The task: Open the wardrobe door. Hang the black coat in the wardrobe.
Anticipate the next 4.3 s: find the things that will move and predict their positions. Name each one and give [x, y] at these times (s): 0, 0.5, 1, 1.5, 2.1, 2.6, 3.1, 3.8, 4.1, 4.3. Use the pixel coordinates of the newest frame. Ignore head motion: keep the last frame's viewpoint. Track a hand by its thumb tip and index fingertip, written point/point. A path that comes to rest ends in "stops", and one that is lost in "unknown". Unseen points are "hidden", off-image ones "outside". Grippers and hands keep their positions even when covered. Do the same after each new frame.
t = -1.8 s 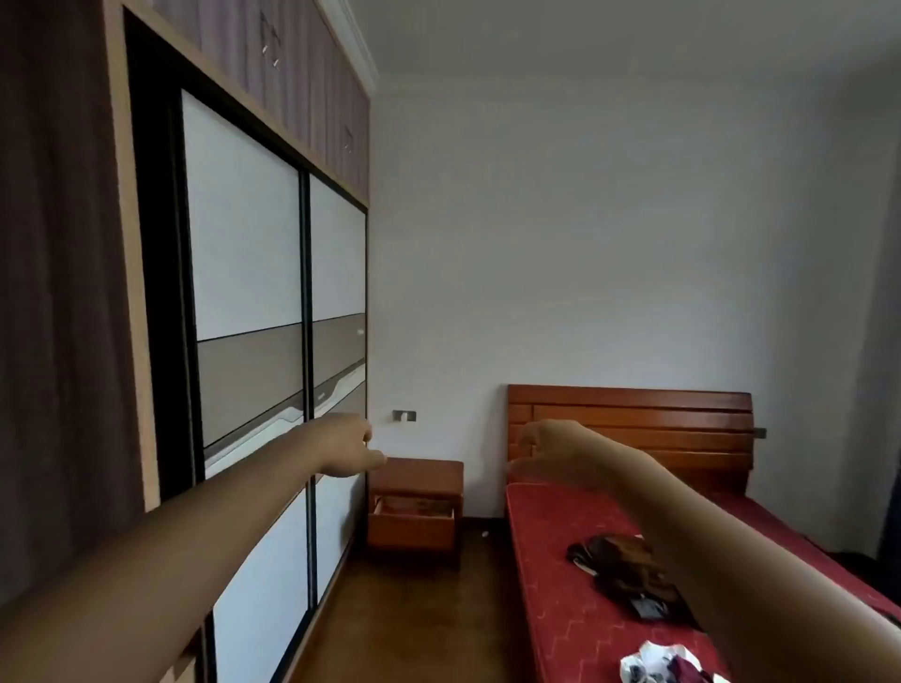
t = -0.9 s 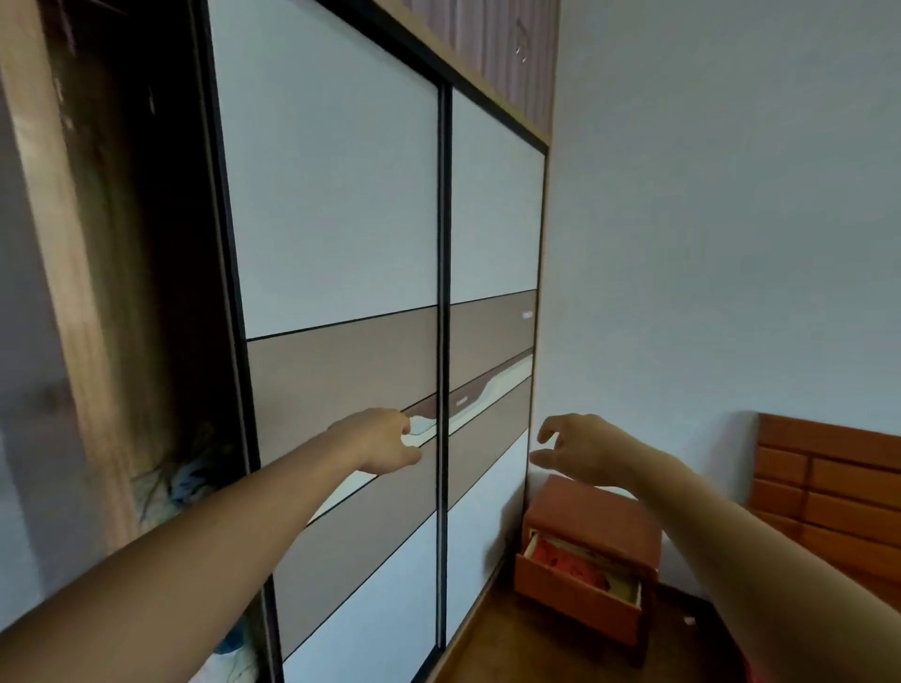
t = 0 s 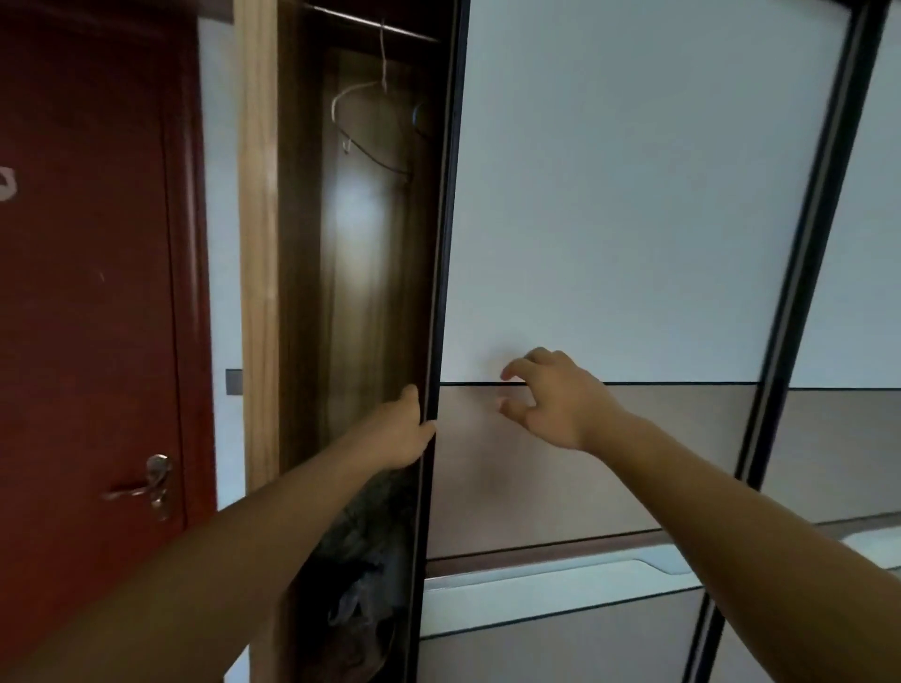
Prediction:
white sliding wardrobe door with brown band: [598, 394] [625, 376] [674, 358] [712, 372] [732, 380] [738, 378] hidden hidden hidden hidden
left hand: [436, 419]/[412, 387] [482, 435]/[451, 376] [580, 437]/[562, 380] [679, 435]/[667, 379] [716, 439]/[692, 382] [520, 469]/[495, 463] outside unknown
right hand: [496, 400]/[503, 373] [482, 329]/[468, 281] [582, 312]/[576, 269] [691, 318]/[692, 270] [728, 320]/[726, 285] [583, 445]/[579, 444] [435, 648]/[409, 615] unknown

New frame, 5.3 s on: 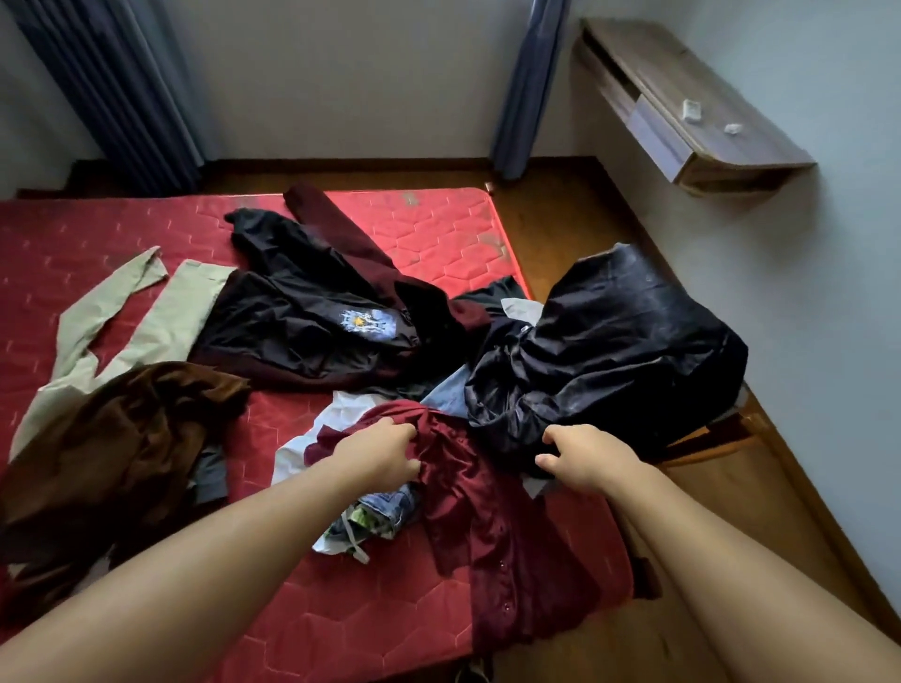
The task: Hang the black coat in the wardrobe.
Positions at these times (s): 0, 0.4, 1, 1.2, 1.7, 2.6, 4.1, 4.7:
black coat: [612, 359] [612, 359] [611, 353] [623, 360] [605, 342] [345, 149] outside [207, 241]
left hand: [421, 460]/[411, 436] [475, 390]/[465, 378] [507, 395]/[503, 386] [508, 404]/[483, 389] [464, 335]/[482, 327] outside unknown
right hand: [536, 456]/[549, 444] [540, 414]/[540, 375] [534, 425]/[532, 430] [525, 434]/[525, 439] [515, 382]/[523, 377] [378, 35]/[343, 11] outside/[53, 5] outside

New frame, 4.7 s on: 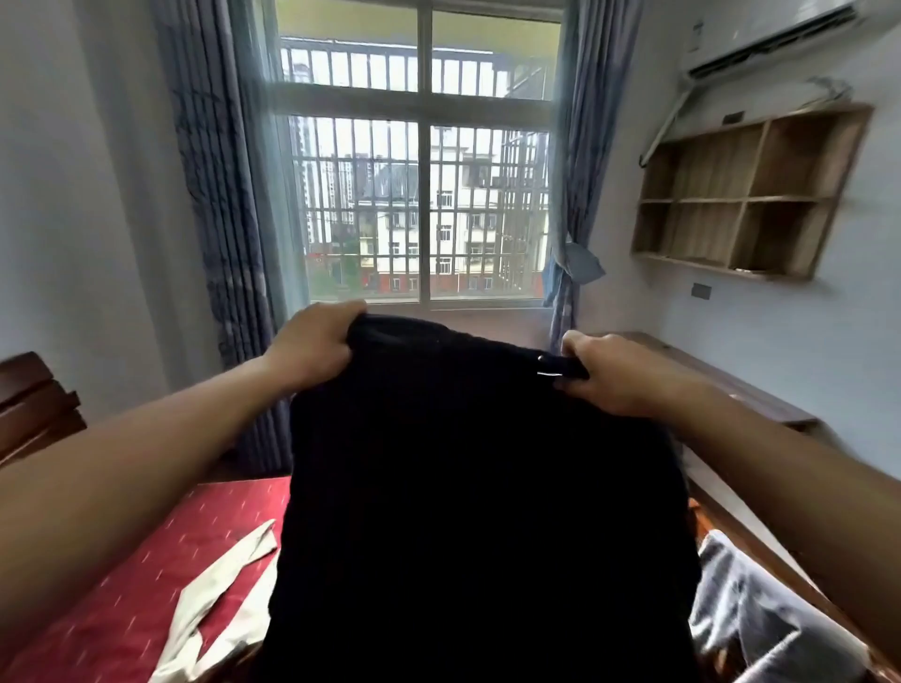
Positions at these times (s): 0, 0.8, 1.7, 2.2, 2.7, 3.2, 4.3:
black coat: [479, 507] [324, 563] [427, 581] [470, 589] [499, 563] [537, 572] hidden
left hand: [342, 342]/[361, 332] [176, 434]/[210, 407] [285, 444]/[296, 441] [361, 442]/[364, 446] [404, 379]/[408, 366] [492, 394]/[513, 369] outside
right hand: [555, 384]/[570, 364] [417, 437]/[446, 427] [541, 431]/[543, 428] [623, 466]/[598, 461] [569, 437]/[578, 406] [751, 471]/[729, 444] unknown

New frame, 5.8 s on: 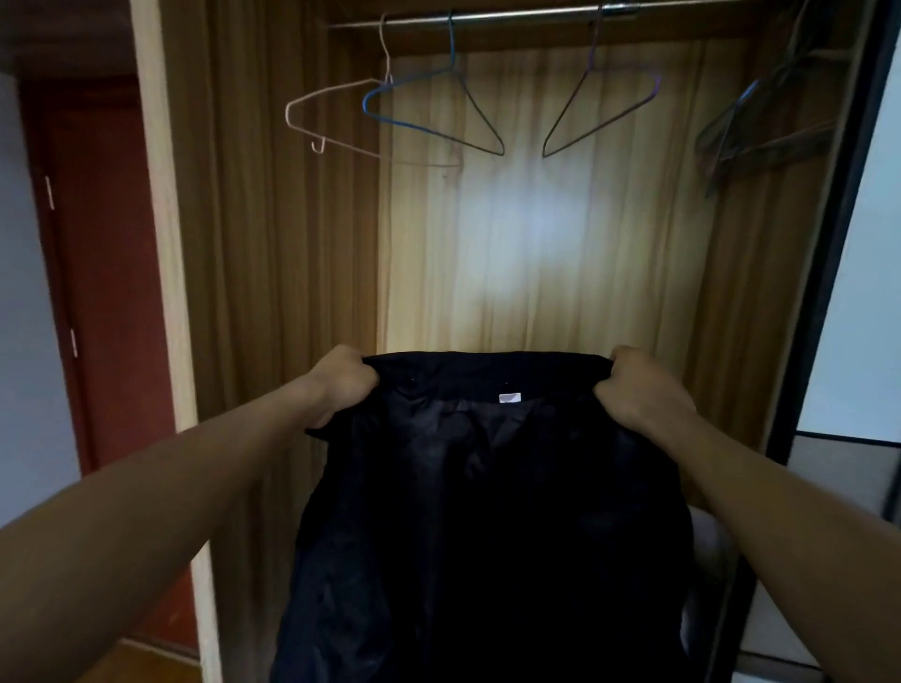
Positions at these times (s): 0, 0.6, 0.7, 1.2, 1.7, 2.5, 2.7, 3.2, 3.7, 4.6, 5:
black coat: [493, 528] [471, 331] [474, 334] [483, 469] [502, 460] [502, 460] [502, 460] [502, 460] [504, 497] [510, 457] [512, 470]
purple wire hanger: [598, 101] [598, 101] [598, 101] [598, 101] [598, 101] [599, 86] [598, 62] [489, 287] [456, 407] [496, 403] [491, 402]
left hand: [364, 386]/[377, 395] [405, 227]/[418, 226] [414, 238]/[424, 239] [449, 413]/[440, 422] [494, 354]/[492, 340] [512, 178]/[515, 166] [499, 173]/[501, 166] [478, 243]/[481, 257] [465, 365]/[462, 377] [507, 368]/[509, 374] [499, 362]/[496, 371]
right hand: [612, 389]/[610, 387] [585, 216]/[591, 209] [585, 230]/[590, 223] [550, 442]/[561, 443] [543, 351]/[552, 354] [663, 20]/[652, 34] [671, 4]/[648, 23] [590, 213]/[565, 246] [540, 464]/[555, 474] [531, 343]/[538, 336] [522, 393]/[513, 365]

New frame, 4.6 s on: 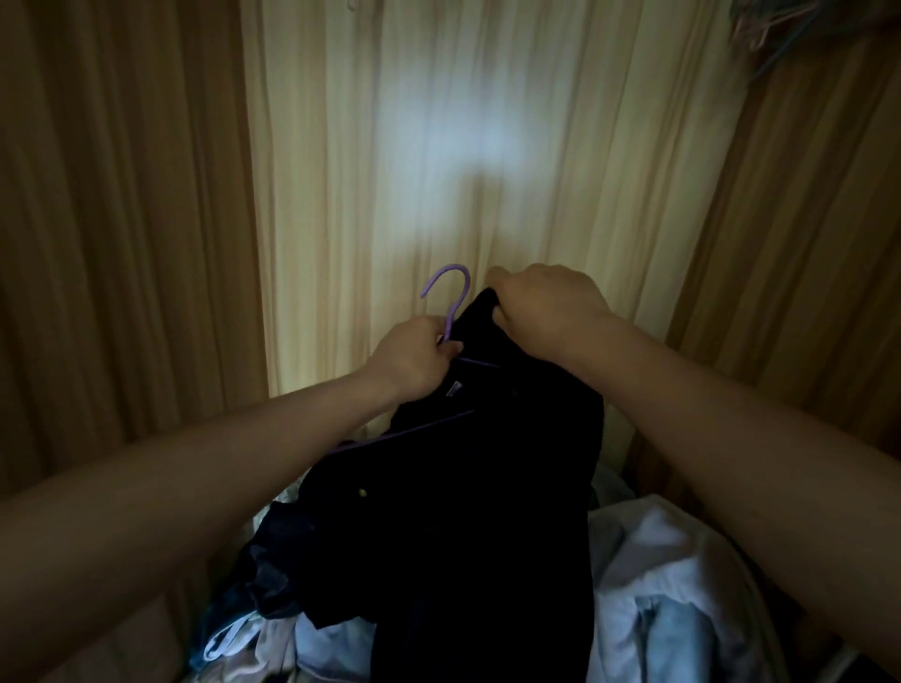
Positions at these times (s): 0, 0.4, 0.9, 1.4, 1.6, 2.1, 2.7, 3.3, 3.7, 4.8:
black coat: [465, 507] [466, 524] [484, 513] [472, 489] [459, 454] [454, 400] [540, 312] [568, 225] [646, 138] [689, 169]
purple wire hanger: [436, 387] [426, 390] [427, 340] [493, 329] [495, 291] [487, 210] [546, 37] outside outside outside
left hand: [456, 340]/[457, 348] [444, 332]/[439, 347] [433, 475]/[408, 403] [311, 339]/[325, 325] [351, 253]/[346, 258] [442, 249]/[441, 213] [516, 135]/[500, 104] [505, 34]/[492, 18] outside [580, 65]/outside
right hand: [497, 301]/[506, 288] [479, 381]/[465, 335] [492, 331]/[503, 325] [561, 319]/[573, 295] [564, 281]/[583, 269] [567, 199]/[590, 190] [689, 45]/outside outside outside outside

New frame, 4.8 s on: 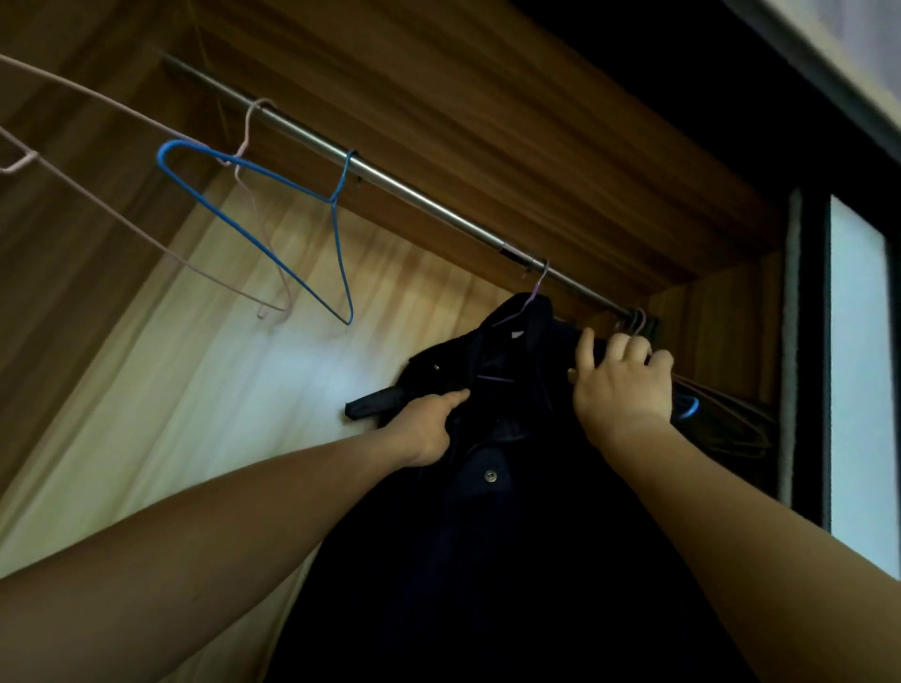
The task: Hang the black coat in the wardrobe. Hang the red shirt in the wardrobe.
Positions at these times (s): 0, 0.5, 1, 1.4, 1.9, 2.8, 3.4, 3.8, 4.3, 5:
black coat: [507, 528] [500, 566] [469, 656] [469, 656] hidden hidden hidden hidden hidden hidden
left hand: [434, 430]/[466, 384] [429, 487]/[434, 415] outside unknown
right hand: [583, 368]/[597, 329] [469, 514]/[498, 495] outside unknown

